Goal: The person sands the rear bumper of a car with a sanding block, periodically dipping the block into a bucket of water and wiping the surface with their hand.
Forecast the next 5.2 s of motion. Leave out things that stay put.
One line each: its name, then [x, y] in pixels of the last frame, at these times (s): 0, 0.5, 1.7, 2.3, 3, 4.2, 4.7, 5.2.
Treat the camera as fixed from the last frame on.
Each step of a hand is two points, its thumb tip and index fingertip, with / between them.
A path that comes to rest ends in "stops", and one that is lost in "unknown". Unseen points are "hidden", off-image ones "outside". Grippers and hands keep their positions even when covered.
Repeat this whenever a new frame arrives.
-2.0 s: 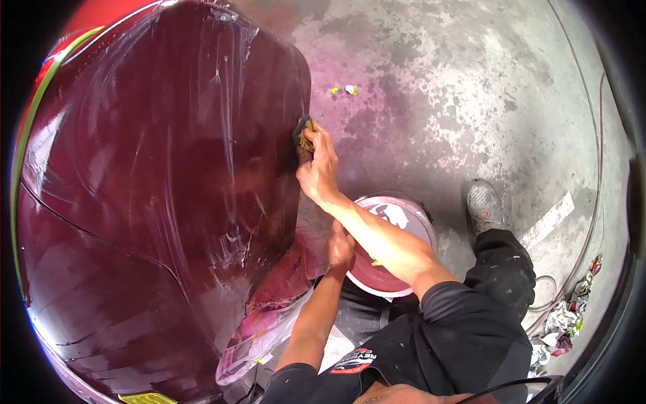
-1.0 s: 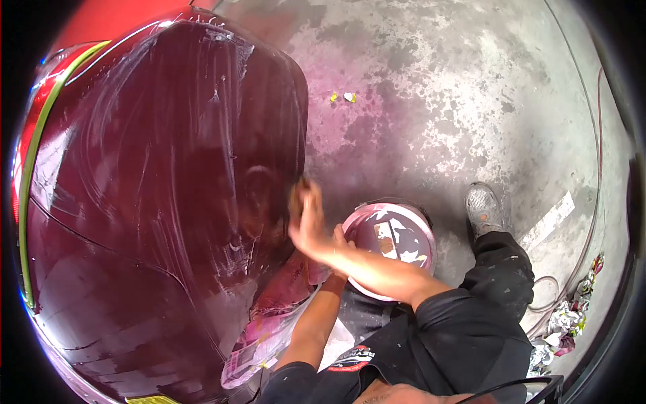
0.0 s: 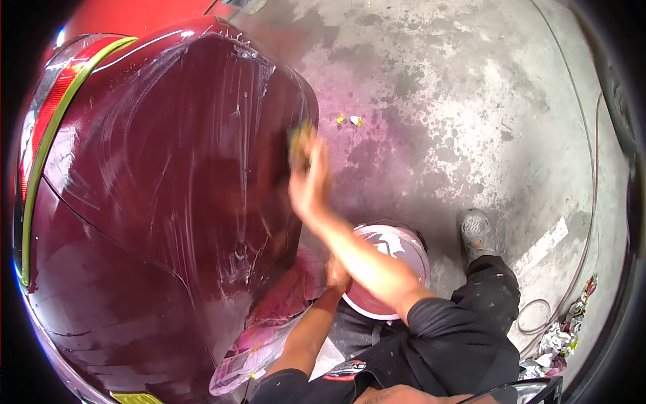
yellow sanding block with grey sandpaper: [301, 144] [280, 221] [294, 182] [298, 82] [268, 119] [296, 98] [289, 159] [266, 241]
right hand: [294, 150]/[302, 134] [283, 223]/[284, 202] [296, 190]/[298, 162] [300, 96]/[305, 65] [266, 134]/[266, 106] [293, 109]/[304, 84] [289, 172]/[292, 144] [272, 232]/[265, 205]

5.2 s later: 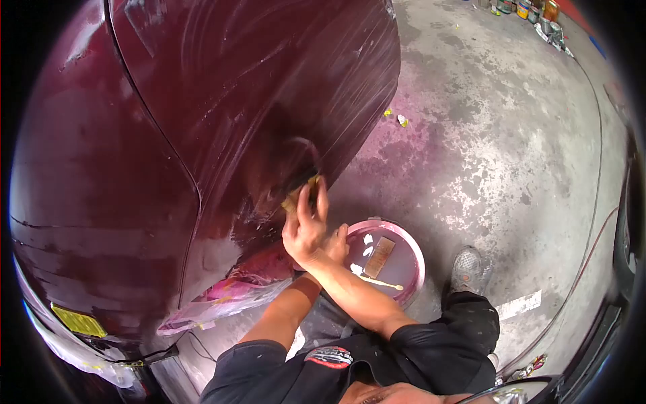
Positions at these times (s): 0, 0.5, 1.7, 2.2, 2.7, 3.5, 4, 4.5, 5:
yellow sanding block with grey sandpaper: [301, 194] [324, 137] [333, 161] [395, 84] [401, 68] [407, 73] [362, 131] [317, 176] [335, 138]
right hand: [309, 187]/[319, 157] [321, 152]/[332, 125] [334, 155]/[353, 134] [372, 104]/[393, 85] [379, 81]/[399, 62] [389, 85]/[406, 71] [354, 136]/[377, 112] [320, 171]/[336, 145] [333, 150]/[348, 116]

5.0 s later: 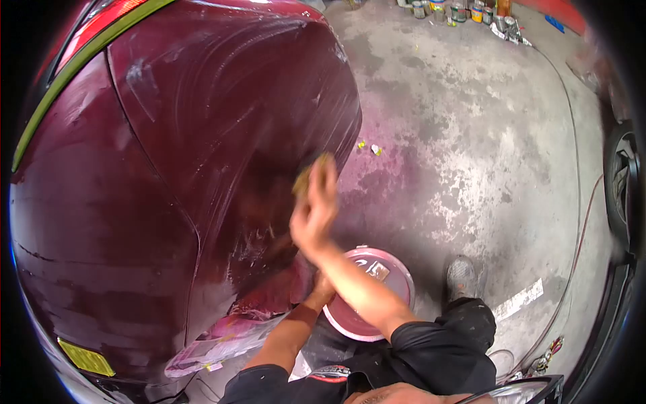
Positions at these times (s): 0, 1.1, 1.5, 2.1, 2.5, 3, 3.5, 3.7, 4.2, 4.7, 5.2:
yellow sanding block with grey sandpaper: [309, 177] [302, 192] [326, 167] [315, 181] [326, 180] [358, 96] [338, 115] [302, 186] [347, 69] [293, 137] [261, 170]
right hand: [309, 188]/[317, 156] [300, 192]/[313, 166] [317, 174]/[331, 150] [314, 186]/[327, 160] [322, 184]/[337, 161] [344, 131]/[359, 105] [333, 138]/[347, 107] [304, 189]/[313, 160] [334, 98]/[348, 65] [294, 149]/[302, 120] [275, 168]/[272, 141]

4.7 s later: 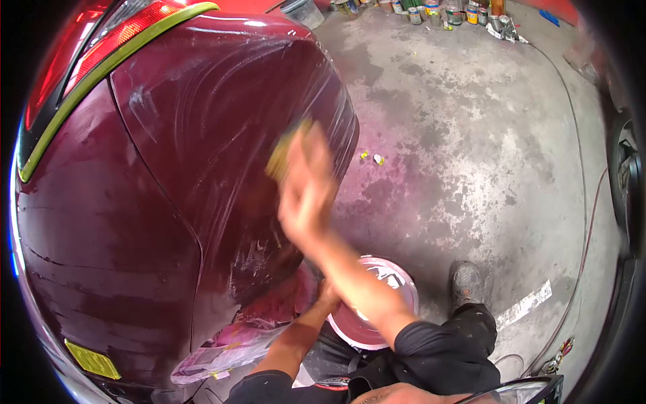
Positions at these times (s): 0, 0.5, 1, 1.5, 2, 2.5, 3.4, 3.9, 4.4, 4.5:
yellow sanding block with grey sandpaper: [287, 150] [258, 183] [306, 132] [329, 77] [329, 163] [313, 195] [347, 82] [334, 143] [302, 232] [300, 232]
right hand: [289, 163]/[294, 134] [272, 181]/[266, 156] [299, 151]/[308, 121] [326, 88]/[335, 62] [326, 169]/[337, 145] [312, 190]/[324, 167] [328, 125]/[342, 95] [320, 168]/[335, 142] [300, 225]/[312, 202] [297, 226]/[311, 202]

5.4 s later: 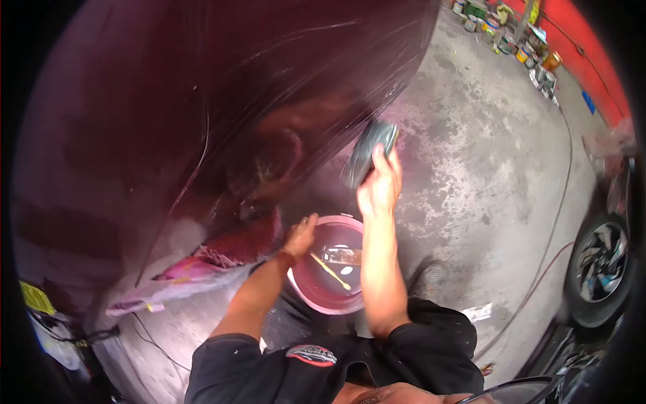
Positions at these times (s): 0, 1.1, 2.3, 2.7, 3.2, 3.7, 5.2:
yellow sanding block with grey sandpaper: [369, 154] [344, 252] [348, 252] [319, 243] [277, 206] [312, 154] [277, 202]
left hand: [309, 230]/[314, 216] [333, 254]/[341, 250] [342, 266]/[334, 252] [303, 251]/[299, 242] [274, 189]/[263, 222] [315, 150]/[296, 169] [277, 195]/[267, 208]
right hand: [379, 138]/[376, 126] [342, 261]/[339, 248] [339, 242]/[332, 246] [466, 118]/[436, 180] unknown

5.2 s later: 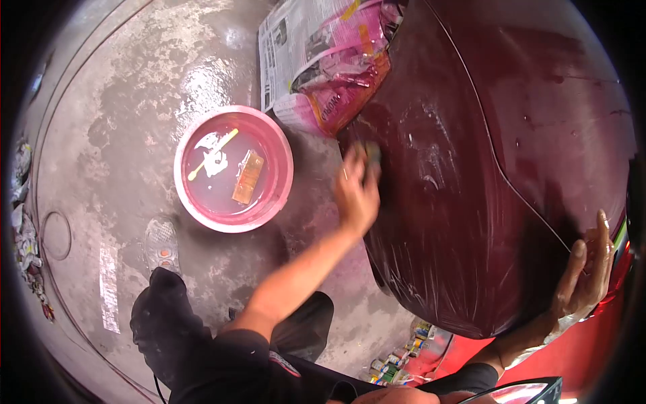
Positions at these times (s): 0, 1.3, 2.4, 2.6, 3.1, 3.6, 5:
yellow sanding block with grey sandpaper: [367, 159] [390, 110] [402, 77] [432, 194] [418, 61] [435, 176] [399, 176]
left hand: [375, 163]/[367, 145] [397, 144]/[392, 121] [413, 100]/[405, 77] [426, 180]/[427, 154] [429, 82]/[418, 58] [431, 169]/[431, 144] [403, 168]/[394, 143]
right hand: [587, 234]/[603, 211] [534, 243]/[561, 200] [537, 245]/[563, 199] [537, 242]/[564, 196] [537, 245]/[564, 196] [537, 249]/[564, 200] [530, 254]/[556, 202]

